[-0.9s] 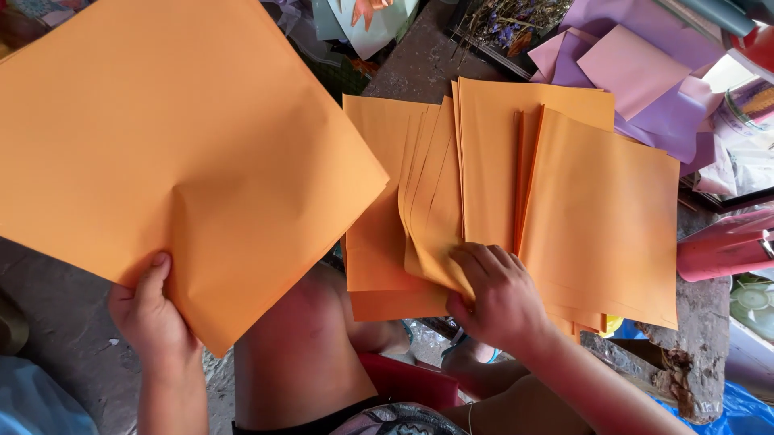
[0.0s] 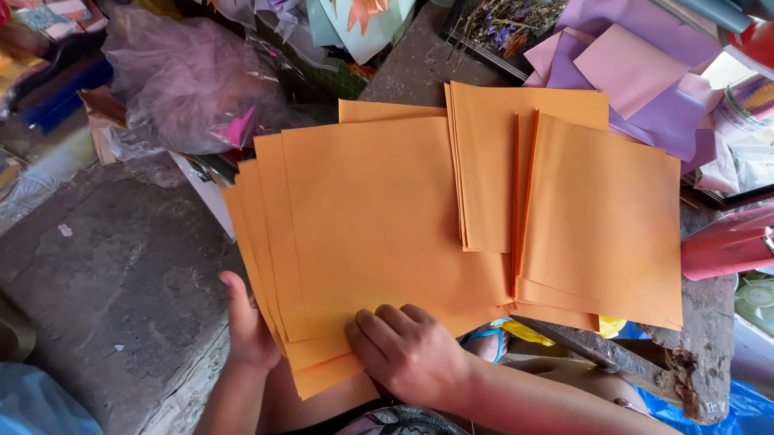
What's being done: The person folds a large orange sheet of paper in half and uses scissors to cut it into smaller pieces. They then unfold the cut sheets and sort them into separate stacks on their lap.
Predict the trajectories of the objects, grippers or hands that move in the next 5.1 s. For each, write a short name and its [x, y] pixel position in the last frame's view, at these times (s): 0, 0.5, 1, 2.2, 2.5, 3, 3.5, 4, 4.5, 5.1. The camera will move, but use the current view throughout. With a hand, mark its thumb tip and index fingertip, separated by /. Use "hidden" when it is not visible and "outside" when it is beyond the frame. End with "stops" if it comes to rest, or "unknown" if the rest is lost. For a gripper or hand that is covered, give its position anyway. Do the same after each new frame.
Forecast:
thick stack of orange paper sheets: [260, 248] [312, 259] [304, 255] [313, 258] [298, 274] [249, 271] [289, 268] [280, 330] [274, 282] [176, 217]
small stack of orange paper sheets: [496, 157] [496, 157] [496, 157] [496, 157] [496, 157] [496, 157] [487, 144] [361, 188] [250, 216] [168, 173]
loose pile of orange paper sheets: [399, 112] [399, 112] [399, 112] [399, 112] [399, 112] [399, 112] [399, 112] [399, 112] [399, 112] [426, 191]
single orange paper sheet: hidden [312, 239] [322, 236] [532, 125] stops
single orange paper sheet: hidden hidden hidden [324, 241] [449, 216] [588, 227] [581, 229] stops
left hand: [228, 277]/[295, 250] [242, 282]/[232, 256] [212, 293]/[203, 256] [246, 288]/[221, 252] [223, 279]/[206, 251] [178, 295]/[168, 271] [224, 281]/[215, 261] [238, 281]/[245, 260] [209, 290]/[196, 267] [129, 290]/[111, 270]
right hand: [359, 346]/[352, 327] [465, 296]/[455, 291] [447, 290]/[454, 286] [438, 263]/[449, 268] [564, 227]/[575, 241] [634, 222]/[669, 212] [471, 229]/[485, 223] [334, 316]/[342, 320] [441, 301]/[445, 262] [418, 272]/[406, 259]

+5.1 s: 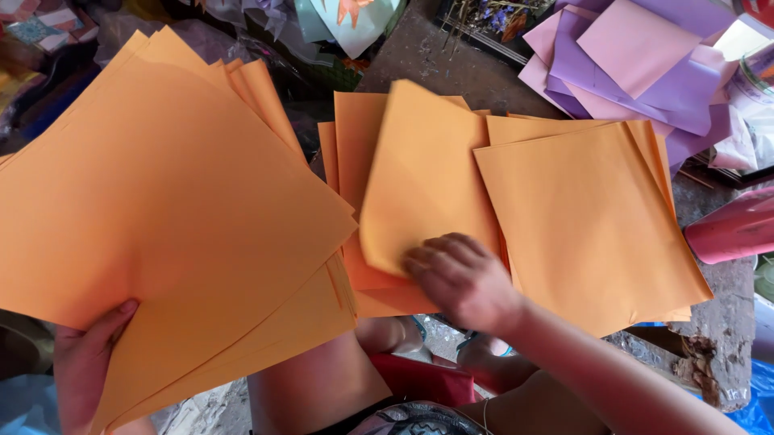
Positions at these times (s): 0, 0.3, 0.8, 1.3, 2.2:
thick stack of orange paper sheets: [175, 230] [181, 234] [174, 226] [220, 230] [332, 266]
small stack of orange paper sheets: [163, 187] [169, 198] [161, 190] [211, 199] [325, 234]
loose pile of orange paper sheets: [423, 193] [421, 191] [482, 195] [533, 198] [621, 226]
left hand: [133, 306]/[114, 287] [138, 307]/[124, 289] [136, 305]/[121, 289] [177, 291]/[158, 271] [264, 300]/[257, 277]
right hand: [419, 277]/[406, 263] [426, 269]/[410, 246] unknown

